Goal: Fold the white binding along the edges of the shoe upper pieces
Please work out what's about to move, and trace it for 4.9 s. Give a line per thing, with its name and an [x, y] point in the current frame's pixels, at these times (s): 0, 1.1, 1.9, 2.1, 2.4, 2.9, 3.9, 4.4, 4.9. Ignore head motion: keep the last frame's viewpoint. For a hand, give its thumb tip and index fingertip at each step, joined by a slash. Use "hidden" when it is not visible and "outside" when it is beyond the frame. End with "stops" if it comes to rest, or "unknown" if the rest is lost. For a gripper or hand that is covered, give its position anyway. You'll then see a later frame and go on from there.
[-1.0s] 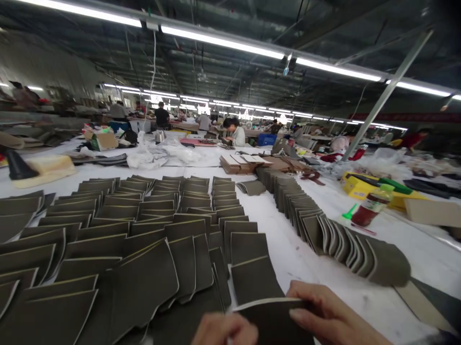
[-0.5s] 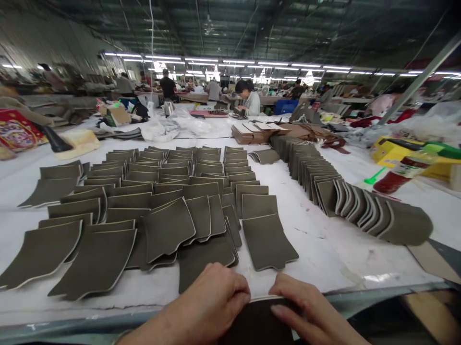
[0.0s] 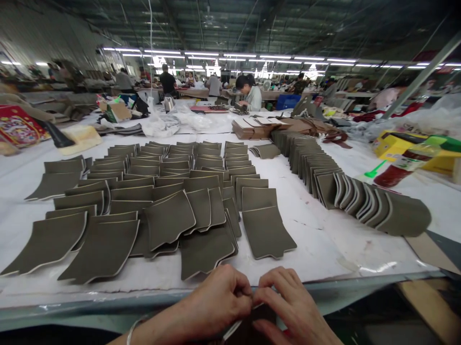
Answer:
olive shoe upper piece with white edge: [252, 328] outside outside outside [260, 342] outside outside outside outside
left hand: [248, 305]/[245, 313] [243, 317]/[240, 323] [249, 307]/[247, 317] [262, 315]/[246, 344] [251, 337]/[261, 316] [241, 344]/[249, 330] [239, 330]/outside [247, 334]/outside [245, 337]/outside
right hand: [256, 311]/[256, 307] [249, 315]/[250, 321] unknown

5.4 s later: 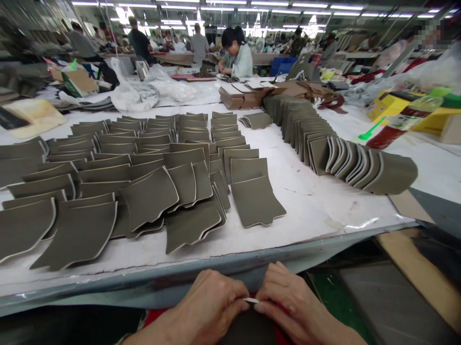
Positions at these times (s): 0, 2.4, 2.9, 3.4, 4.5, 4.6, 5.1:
olive shoe upper piece with white edge: [249, 326] [295, 168] stops
olive shoe upper piece with white edge: [257, 201] [257, 201] [239, 296] [229, 307] [242, 316] [238, 319] [242, 301]

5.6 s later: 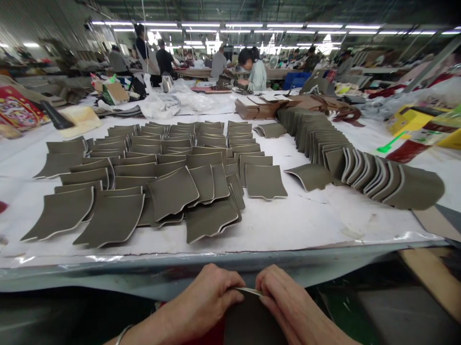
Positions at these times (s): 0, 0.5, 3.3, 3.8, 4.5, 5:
olive shoe upper piece with white edge: [249, 318] [250, 328] [314, 176] stops
olive shoe upper piece with white edge: [265, 181] [265, 181] [265, 181] [281, 188] [272, 288] [261, 311]
left hand: [241, 296]/[247, 306] [246, 299]/[237, 322] unknown
right hand: [268, 292]/[263, 305] [265, 299]/[261, 313] [288, 170]/[289, 169] [291, 171]/[297, 183] [289, 276]/[285, 287] [274, 292]/[270, 290]

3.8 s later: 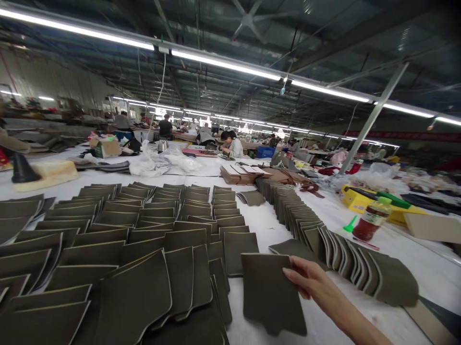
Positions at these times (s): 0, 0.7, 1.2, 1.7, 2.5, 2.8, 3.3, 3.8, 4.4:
olive shoe upper piece with white edge: [272, 291] outside outside outside hidden hidden outside outside outside
right hand: [278, 267]/[286, 280] outside outside outside unknown

